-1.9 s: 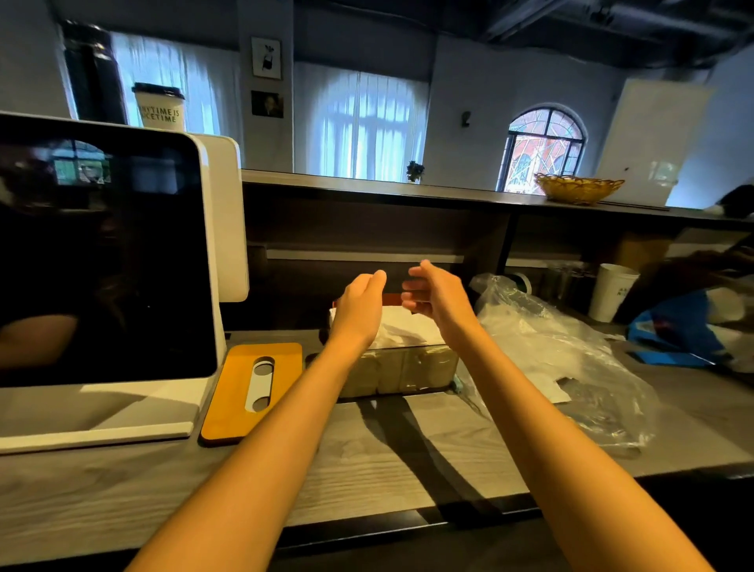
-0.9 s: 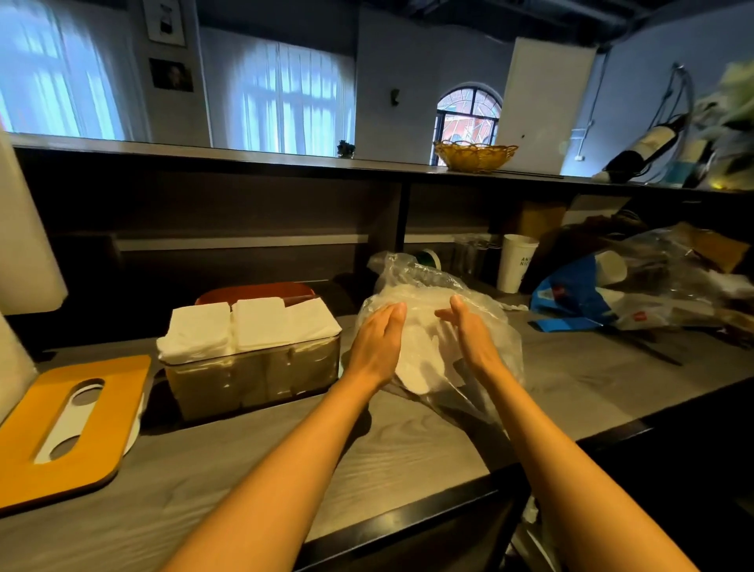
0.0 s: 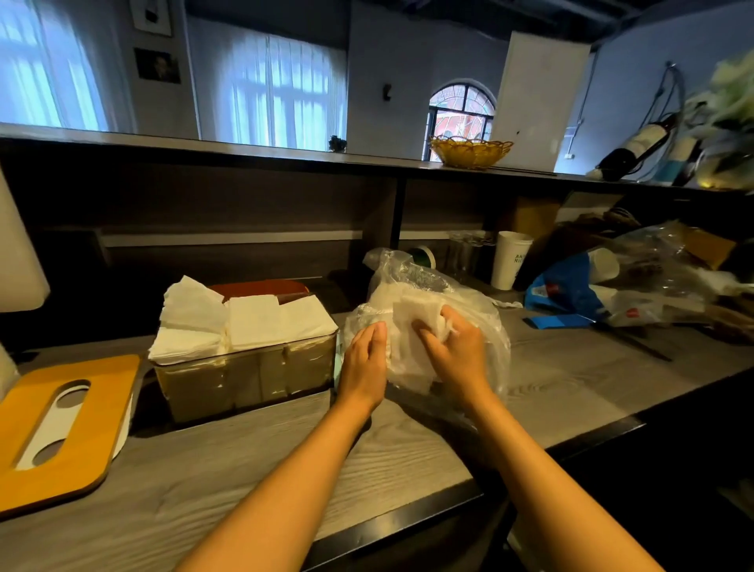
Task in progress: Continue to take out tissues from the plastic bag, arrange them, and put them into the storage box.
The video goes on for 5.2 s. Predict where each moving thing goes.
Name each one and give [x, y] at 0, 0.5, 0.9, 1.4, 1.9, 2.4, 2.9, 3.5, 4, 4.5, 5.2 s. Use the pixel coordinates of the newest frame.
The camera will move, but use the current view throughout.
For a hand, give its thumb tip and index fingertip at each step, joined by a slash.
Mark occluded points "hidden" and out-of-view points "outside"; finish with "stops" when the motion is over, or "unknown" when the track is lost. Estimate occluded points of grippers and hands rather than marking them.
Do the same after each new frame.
stack of white tissues: [416, 336] [375, 349] [364, 375] [356, 369] [367, 370] [364, 376] [354, 363] [367, 379] [372, 402] [372, 408] [373, 393]
left hand: [380, 323]/[386, 318] [328, 331]/[373, 342] [350, 340]/[368, 349] [358, 352]/[372, 347] [356, 354]/[365, 346] [359, 363]/[368, 357] [346, 344]/[366, 334] [365, 369]/[372, 360] [378, 367]/[393, 362] [380, 365]/[390, 348] [368, 352]/[370, 329]
right hand: [415, 321]/[420, 322] [393, 302]/[390, 311] [375, 346]/[378, 331] [400, 327]/[383, 333] [408, 343]/[423, 325] [436, 343]/[434, 335] [453, 329]/[437, 331] [444, 331]/[448, 321] [390, 353]/[385, 338] [396, 344]/[393, 346] [399, 346]/[395, 334]

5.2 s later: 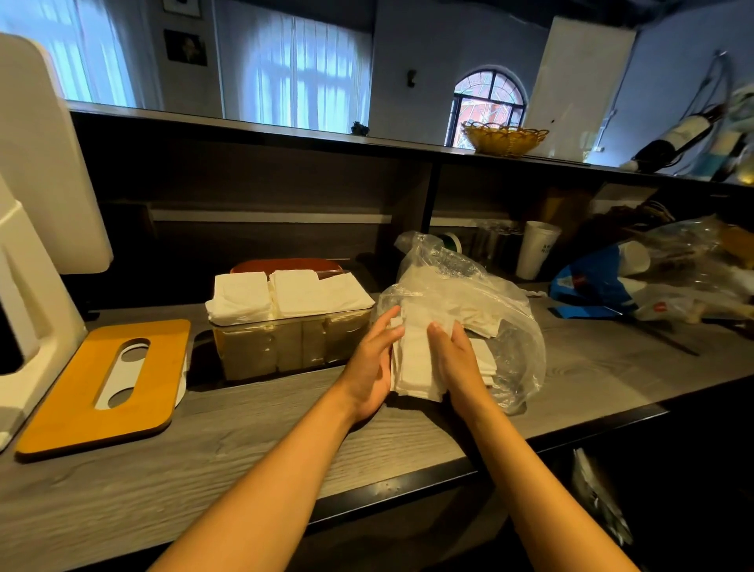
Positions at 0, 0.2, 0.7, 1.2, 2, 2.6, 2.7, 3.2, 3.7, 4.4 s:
stack of white tissues: [418, 357] [418, 356] [411, 346] [315, 393] [280, 396] [290, 404] [288, 402] [287, 410] [282, 420] [259, 401]
left hand: [405, 326]/[405, 306] [420, 351]/[405, 304] [401, 350]/[387, 321] [318, 375]/[310, 339] [272, 350]/[280, 355] [265, 354]/[277, 350] [272, 351]/[281, 353] [270, 352]/[280, 356] [257, 355]/[268, 355] [236, 345]/[256, 366]
right hand: [432, 323]/[428, 312] [428, 324]/[425, 312] [436, 331]/[446, 310] [344, 389]/[347, 357] [316, 348]/[319, 348] [346, 358]/[344, 356] [330, 352]/[333, 344] [333, 352]/[328, 360] [331, 351]/[323, 374] [291, 382]/[297, 355]

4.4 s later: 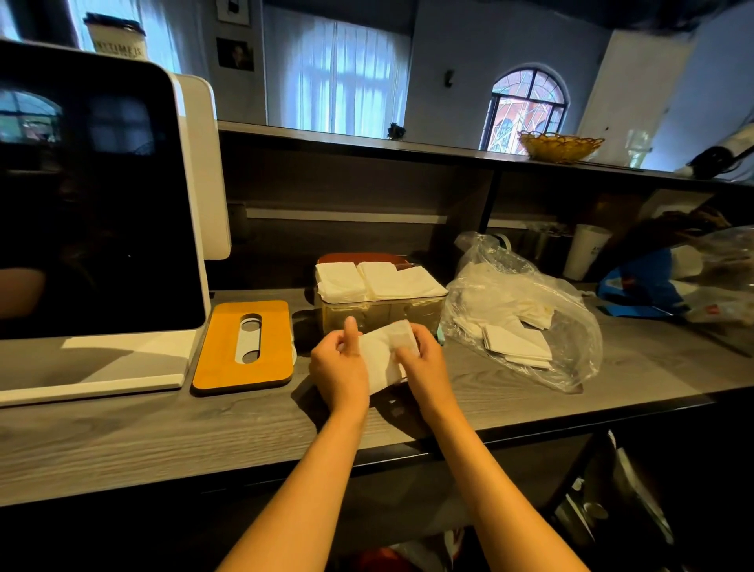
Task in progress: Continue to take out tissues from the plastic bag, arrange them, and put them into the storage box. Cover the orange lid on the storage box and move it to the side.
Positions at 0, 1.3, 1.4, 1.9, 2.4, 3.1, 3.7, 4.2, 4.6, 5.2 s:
stack of white tissues: [385, 355] [447, 266] [443, 262] [416, 264] [409, 274] [402, 277] stops
orange slotted lid: [246, 344] [246, 344] [246, 344] [246, 344] [246, 344] [246, 344] [246, 344] [246, 344] [241, 342] [293, 359]
left hand: [347, 318]/[359, 336] [373, 247]/[373, 251] [372, 245]/[366, 248] [388, 284]/[377, 271] [376, 263]/[372, 256] [365, 260]/[367, 257] [358, 246]/[357, 246] [223, 329]/[242, 325] [214, 351]/[220, 341] [238, 365]/[203, 347]
right hand: [391, 349]/[391, 329] [460, 268]/[454, 256] [457, 265]/[453, 253] [430, 261]/[425, 252] [403, 268]/[396, 260] [414, 258]/[408, 254] [391, 245]/[387, 270] [312, 317]/[290, 330] [255, 360]/[273, 350] [338, 350]/[352, 330]

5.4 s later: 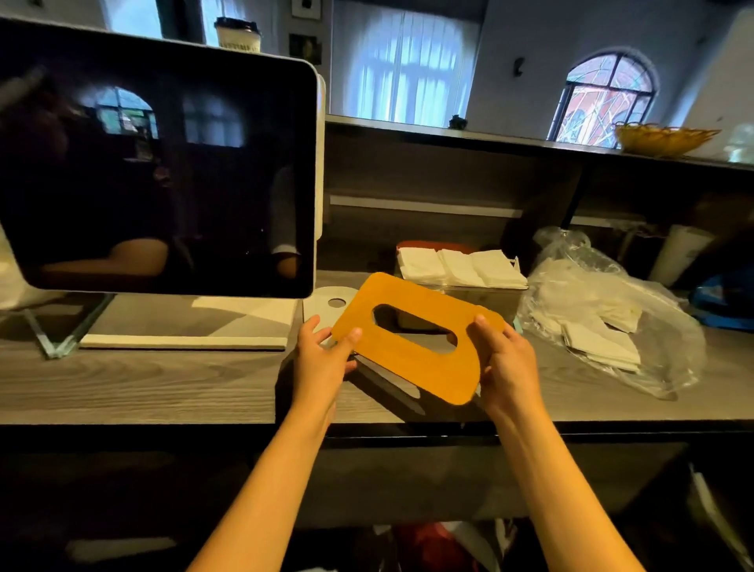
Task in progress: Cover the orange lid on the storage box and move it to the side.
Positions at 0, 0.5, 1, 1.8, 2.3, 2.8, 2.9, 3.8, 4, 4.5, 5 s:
orange slotted lid: [416, 334] [456, 316] [470, 242] [455, 263] [458, 264] [454, 267] [455, 267] [452, 274] [452, 274] [456, 281] [452, 282]
clear storage box: [469, 302] [469, 302] [469, 302] [469, 302] [469, 302] [469, 302] [469, 302] [469, 302] [469, 302] [460, 313] [458, 316]
left hand: [355, 329]/[319, 312] [409, 297]/[387, 265] [446, 200]/[417, 219] [419, 252]/[396, 231] [421, 254]/[410, 246] [420, 252]/[400, 238] [420, 254]/[401, 240] [435, 257]/[417, 243] [435, 259]/[416, 245] [409, 250]/[416, 259] [406, 256]/[402, 258]
right hand: [475, 317]/[469, 312] [509, 303]/[528, 278] [507, 238]/[511, 233] [488, 260]/[509, 242] [488, 261]/[499, 261] [488, 262]/[501, 255] [488, 263]/[503, 251] [469, 259]/[480, 246] [468, 260]/[479, 249] [496, 265]/[492, 278] [497, 269]/[488, 276]

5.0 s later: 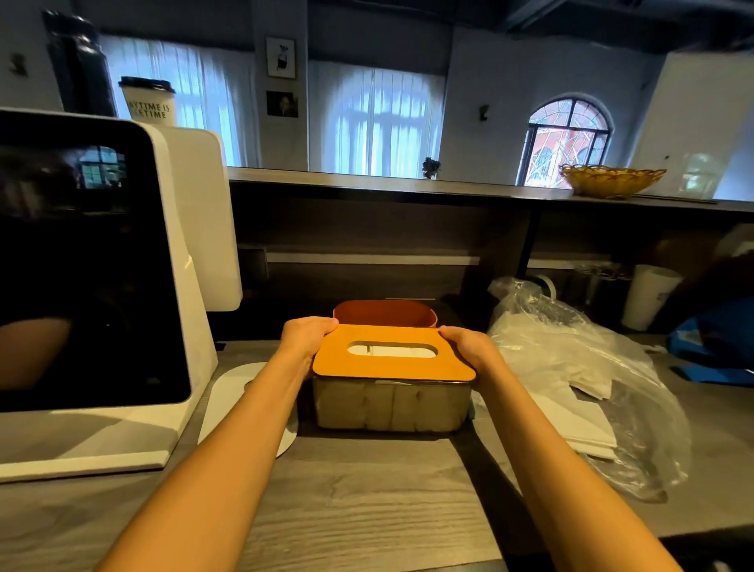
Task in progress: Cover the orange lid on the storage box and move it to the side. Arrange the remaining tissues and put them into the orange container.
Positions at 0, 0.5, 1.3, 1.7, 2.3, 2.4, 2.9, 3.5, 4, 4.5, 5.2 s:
orange slotted lid: [392, 351] [392, 353] [388, 367] [376, 354] [295, 310] [297, 307] [320, 305] [321, 308] stops
clear storage box: [391, 401] [391, 406] [385, 428] [353, 420] [289, 368] [293, 362] [314, 351] [321, 356] stops
orange oval container: [385, 313] [385, 313] [385, 313] [385, 313] [385, 313] [385, 313] [385, 313] [385, 313] [385, 313] [413, 317] [448, 294]
left hand: [336, 324]/[334, 326] [330, 347]/[331, 340] [315, 370]/[311, 365] [295, 326]/[277, 319] [276, 329]/[250, 319] [278, 324]/[254, 319] [297, 320]/[288, 317] [292, 324]/[281, 310] [396, 308]/[397, 306] [401, 319]/[373, 328] [416, 300]/[386, 301]
right hand: [441, 333]/[432, 343] [443, 362]/[442, 355] [442, 362]/[451, 365] [438, 366]/[427, 367] [348, 330]/[338, 330] [346, 323]/[335, 325] [362, 319]/[350, 323] [362, 316]/[364, 314] [450, 307]/[455, 306] [442, 316]/[446, 317] [517, 295]/[519, 283]

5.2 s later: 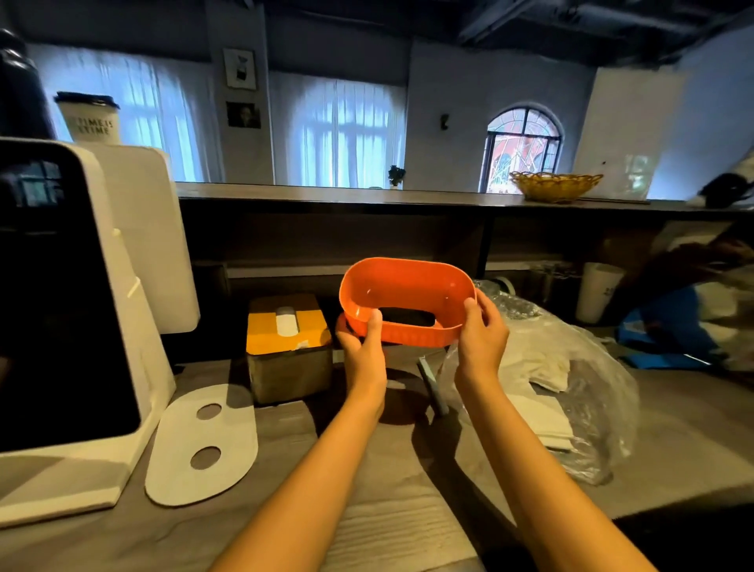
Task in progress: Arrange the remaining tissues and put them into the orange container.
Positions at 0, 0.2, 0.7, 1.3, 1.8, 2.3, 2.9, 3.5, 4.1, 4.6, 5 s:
orange oval container: [406, 302] [401, 328] [360, 409] [341, 419] stops
stack of white tissues: [542, 420] [542, 420] [542, 420] [542, 420] [515, 410] [533, 377] [519, 394] [517, 390] [515, 395] [480, 366] [469, 345]
left hand: [376, 310]/[349, 312] [346, 321]/[324, 311] [280, 398]/[289, 387] [449, 410]/[435, 373] [499, 377]/[501, 372] [520, 373]/[535, 377] [519, 402]/[520, 391] [498, 387]/[497, 372] [512, 393]/[514, 372] [487, 366]/[477, 363] [476, 347]/[477, 352]
right hand: [473, 299]/[474, 287] [478, 317]/[476, 309] [417, 389]/[417, 378] [517, 385]/[503, 376] [512, 418]/[520, 397] [544, 359]/[532, 358] [518, 377]/[515, 379] [544, 372]/[534, 370] [516, 373]/[509, 370] [563, 368]/[540, 372] [505, 341]/[492, 356]

